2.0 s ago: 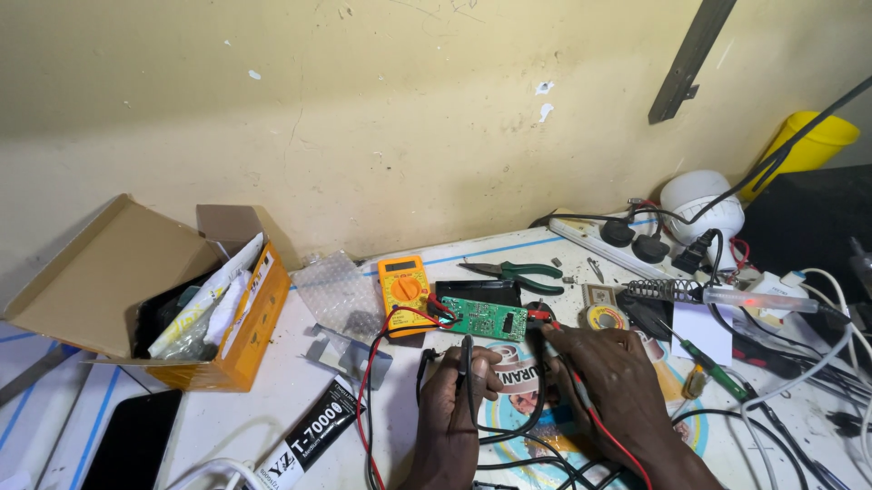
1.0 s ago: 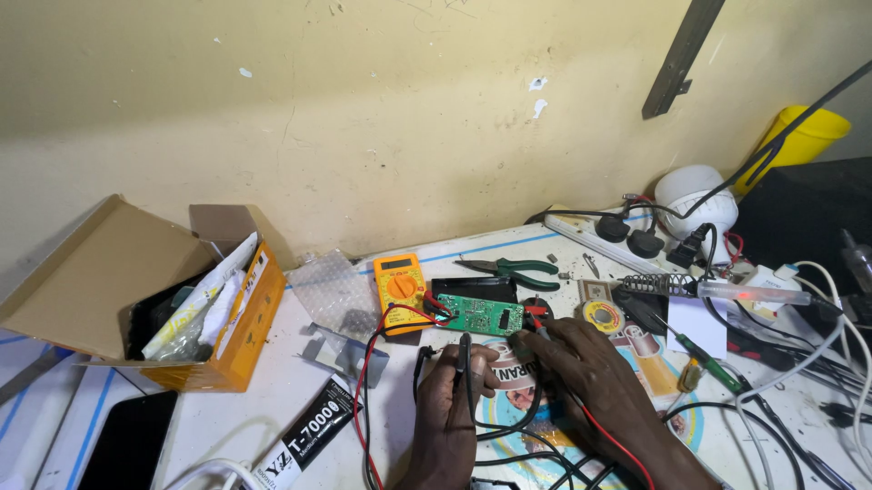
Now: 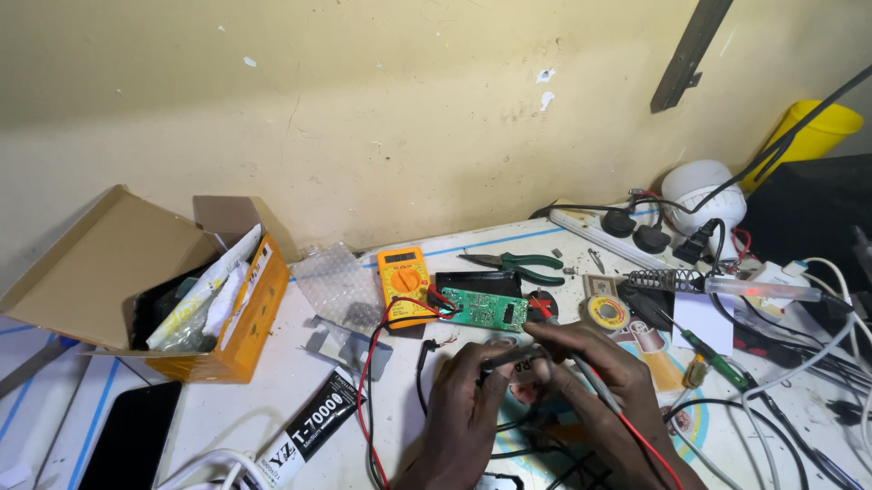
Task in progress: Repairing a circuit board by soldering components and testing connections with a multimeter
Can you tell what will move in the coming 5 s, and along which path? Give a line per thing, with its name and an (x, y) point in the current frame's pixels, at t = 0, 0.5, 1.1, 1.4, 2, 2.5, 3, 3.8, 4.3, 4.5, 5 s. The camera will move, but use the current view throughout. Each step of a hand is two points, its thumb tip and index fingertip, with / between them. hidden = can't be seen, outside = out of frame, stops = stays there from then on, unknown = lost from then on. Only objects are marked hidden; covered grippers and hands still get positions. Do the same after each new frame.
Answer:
red-tipped multimeter probe: (587, 372) (599, 374) (555, 369) (568, 341) (563, 328) (564, 327) (573, 361) (632, 389) (607, 408) stops
black-tipped multimeter probe: (512, 358) (585, 372) (545, 391) (538, 390) (541, 388) (540, 388) (543, 389) (575, 380) hidden hidden hidden
black power cord with three-pin plug: (529, 411) (538, 361) (513, 385) (518, 417) (533, 409) (532, 409) (523, 416) (539, 382) (538, 380) (499, 386) (515, 412)
left hand: (503, 366)/(516, 354) (494, 398)/(519, 356) (479, 427)/(518, 356) (498, 387)/(516, 356) (505, 373)/(516, 355) (503, 376)/(518, 357) (505, 378)/(514, 355) (486, 354)/(493, 337) (453, 333)/(470, 330) (470, 340)/(487, 339) (512, 358)/(516, 353)
right hand: (540, 368)/(524, 330) (566, 373)/(560, 365) (530, 397)/(520, 383) (553, 375)/(533, 356) (549, 359)/(535, 353) (549, 355)/(535, 350) (534, 392)/(523, 356) (598, 393)/(565, 381) (611, 367)/(586, 351) (537, 402)/(529, 386) (524, 394)/(514, 394)

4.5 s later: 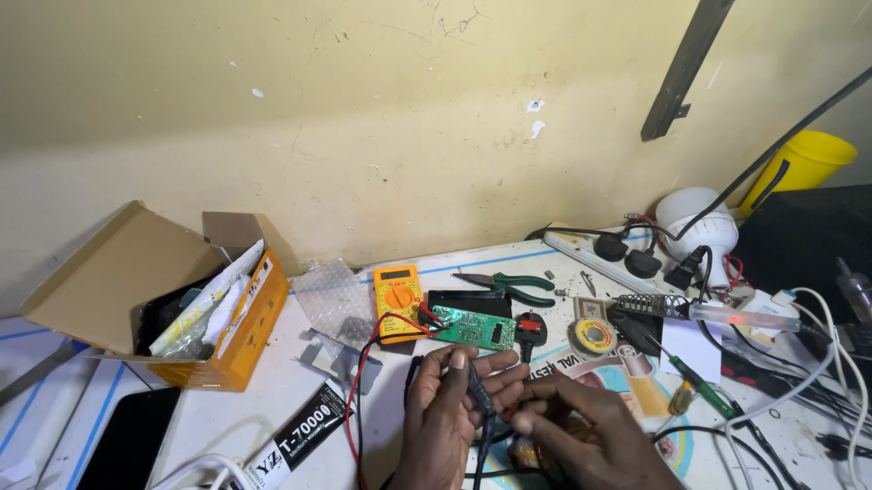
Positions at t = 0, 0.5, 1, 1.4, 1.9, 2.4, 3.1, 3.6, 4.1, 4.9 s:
black power cord with three-pin plug: (485, 403) (499, 429) (505, 410) (505, 404) (518, 386) (572, 367) (560, 355) (553, 345) (563, 337) (542, 332)
left hand: (456, 355)/(474, 356) (494, 375)/(500, 370) (502, 369)/(507, 366) (498, 351)/(500, 350) (501, 338)/(499, 338) (491, 326)/(504, 343) (519, 360)/(523, 381) (509, 344)/(516, 360) (509, 342)/(522, 360) (500, 338)/(506, 352)
right hand: (518, 419)/(512, 404) (508, 412)/(499, 411) (521, 404)/(523, 389) (548, 361)/(548, 352) (532, 337)/(551, 318) (648, 301)/(631, 254) (574, 233)/(573, 237) (573, 220)/(574, 204) (583, 224)/(567, 203) (600, 230)/(570, 227)

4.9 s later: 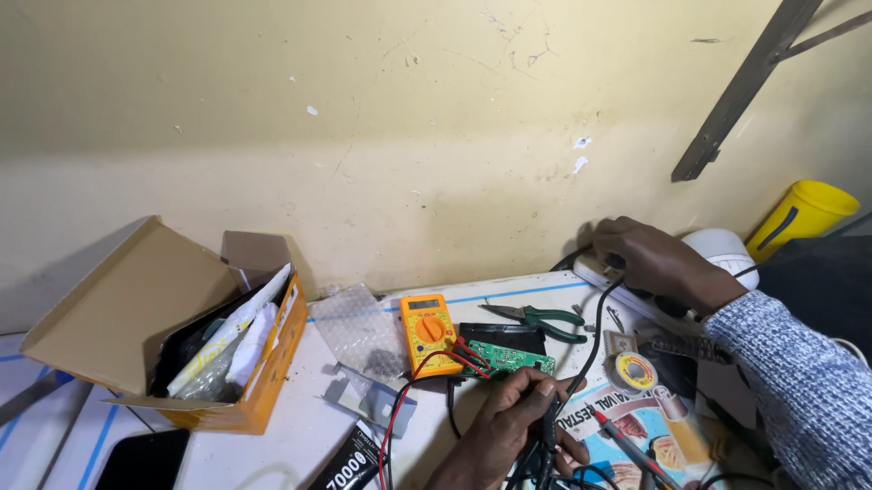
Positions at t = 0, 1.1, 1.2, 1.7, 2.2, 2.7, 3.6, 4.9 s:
black power cord with three-pin plug: (583, 373) (592, 374) (592, 376) (648, 377) (651, 378) (631, 374) (622, 372) (551, 455)
left hand: (553, 382)/(554, 395) (566, 400)/(572, 406) (565, 398)/(571, 410) (638, 429)/(646, 434) (613, 424)/(625, 433) (601, 413)/(612, 425) (595, 412)/(612, 421) (563, 404)/(552, 389)
right hand: (632, 267)/(602, 263) (621, 280)/(600, 266) (622, 280)/(602, 266) (617, 289)/(600, 271) (637, 283)/(628, 268) (612, 296)/(628, 275) (644, 267)/(614, 264) (601, 421)/(584, 409)

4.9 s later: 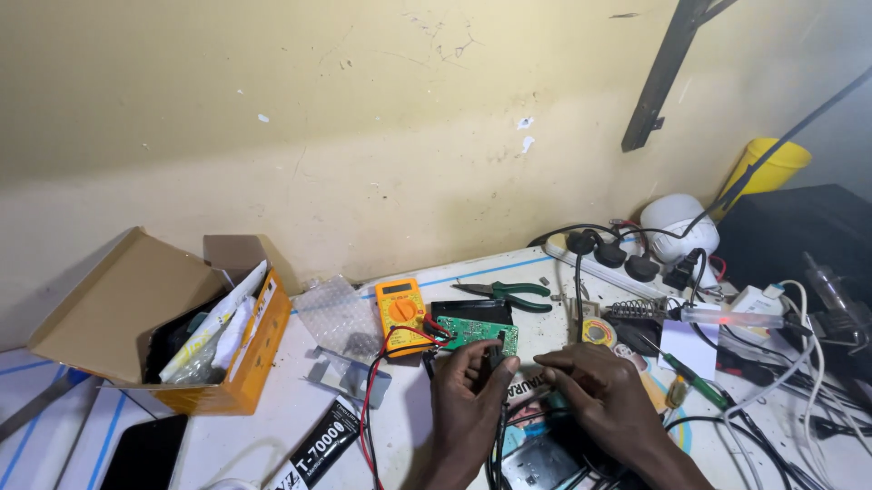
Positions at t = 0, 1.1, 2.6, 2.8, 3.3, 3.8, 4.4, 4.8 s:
orange digital multimeter: (403, 314) (412, 315) (537, 362) (541, 365) (538, 367) (536, 366) (391, 305) (405, 312)
black power cord with three-pin plug: (507, 408) (502, 399) (600, 319) stops
left hand: (515, 362)/(507, 351) (419, 315)/(395, 295) (516, 346)/(513, 344) (523, 355)/(516, 349) (517, 362)/(511, 349) (514, 359)/(509, 348) (365, 292)/(363, 293) (394, 314)/(380, 297)
right hand: (553, 376)/(539, 367) (514, 412)/(513, 403) (546, 384)/(555, 368) (547, 375)/(563, 362) (545, 379)/(555, 360) (546, 382)/(551, 358) (607, 351)/(594, 341) (620, 411)/(612, 404)

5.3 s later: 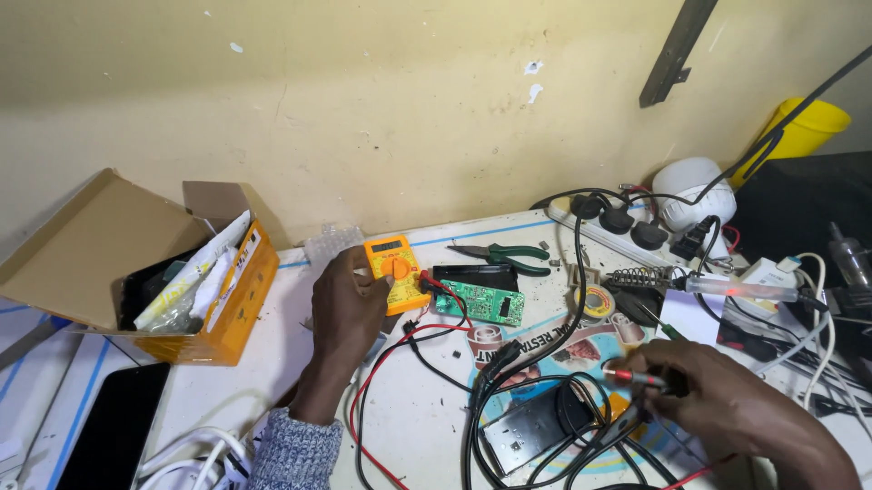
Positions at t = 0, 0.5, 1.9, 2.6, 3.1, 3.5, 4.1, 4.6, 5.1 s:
red-tipped multimeter probe: (640, 380) (636, 371) (626, 321) (592, 305) (589, 316) (593, 316) stops
black-tipped multimeter probe: hidden (625, 393) (639, 332) (611, 330) (591, 304) (597, 312) (598, 321) (605, 338) (602, 346)
black power cord with three-pin plug: (561, 340) (559, 342) (552, 341) (552, 335) (537, 336) (530, 338) (529, 342) (537, 349) (539, 345)
left hand: (387, 277)/(370, 252) (502, 337)/(511, 333) (518, 356)/(533, 339) (511, 350)/(530, 334) (505, 344)/(519, 326) (505, 343)/(521, 324) (505, 345)/(523, 327) (511, 354)/(531, 332) (498, 358)/(533, 325)
right hand: (642, 393)/(620, 381) (648, 397)/(629, 389) (591, 336)/(580, 331) (598, 330)/(587, 283) (582, 327)/(574, 294) (623, 314)/(597, 305) (618, 323)/(597, 315) (602, 329)/(583, 326) (583, 369)/(570, 327)

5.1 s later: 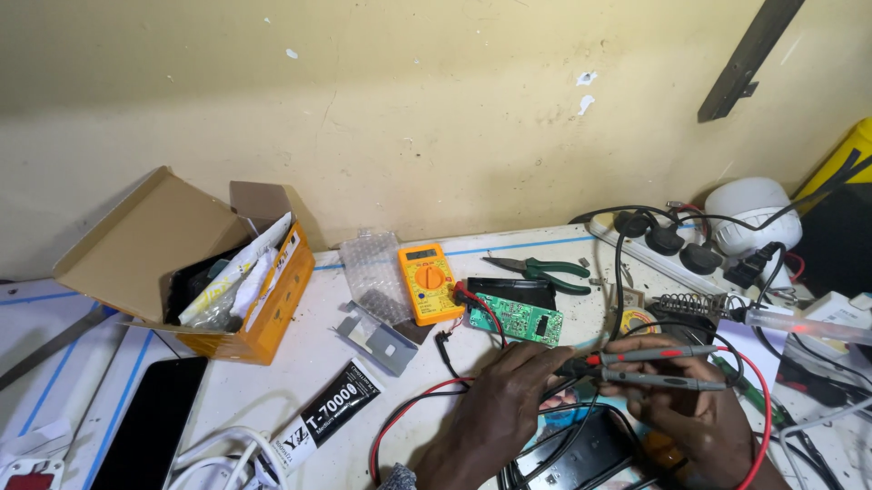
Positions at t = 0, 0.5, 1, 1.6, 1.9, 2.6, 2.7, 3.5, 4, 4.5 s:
green circuit board: (515, 318) (515, 318) (515, 318) (515, 318) (515, 318) (541, 326) (542, 325) (460, 244) (464, 258) (473, 283)
red-tipped multimeter probe: (647, 354) (646, 361) (653, 359) (677, 363) (656, 389) (656, 389) (656, 389) (656, 389) (656, 389) hidden
black-tipped multimeter probe: (657, 380) (656, 385) (664, 382) (702, 385) (649, 412) (649, 412) (649, 412) (649, 412) (649, 412) hidden
black power cord with three-pin plug: (578, 367) (590, 372) (592, 371) (580, 368) (566, 368) (590, 356) (589, 364) (560, 376) (545, 388) (563, 375)
left hand: (537, 381)/(577, 349) (558, 400)/(587, 364) (557, 397)/(587, 361) (561, 376)/(568, 341) (563, 369)/(555, 339) (520, 355)/(540, 293) (508, 353)/(535, 295) (466, 264)/(468, 246) (464, 261)/(474, 257) (485, 292)/(480, 284)
right hand: (628, 399)/(614, 352) (646, 346)/(623, 357) (644, 343)/(617, 352) (674, 366)/(652, 350) (765, 401)/(751, 372) (618, 348)/(602, 358) (594, 351)/(597, 362) (556, 333)/(557, 347) (472, 407)/(447, 384) (562, 335)/(555, 324)

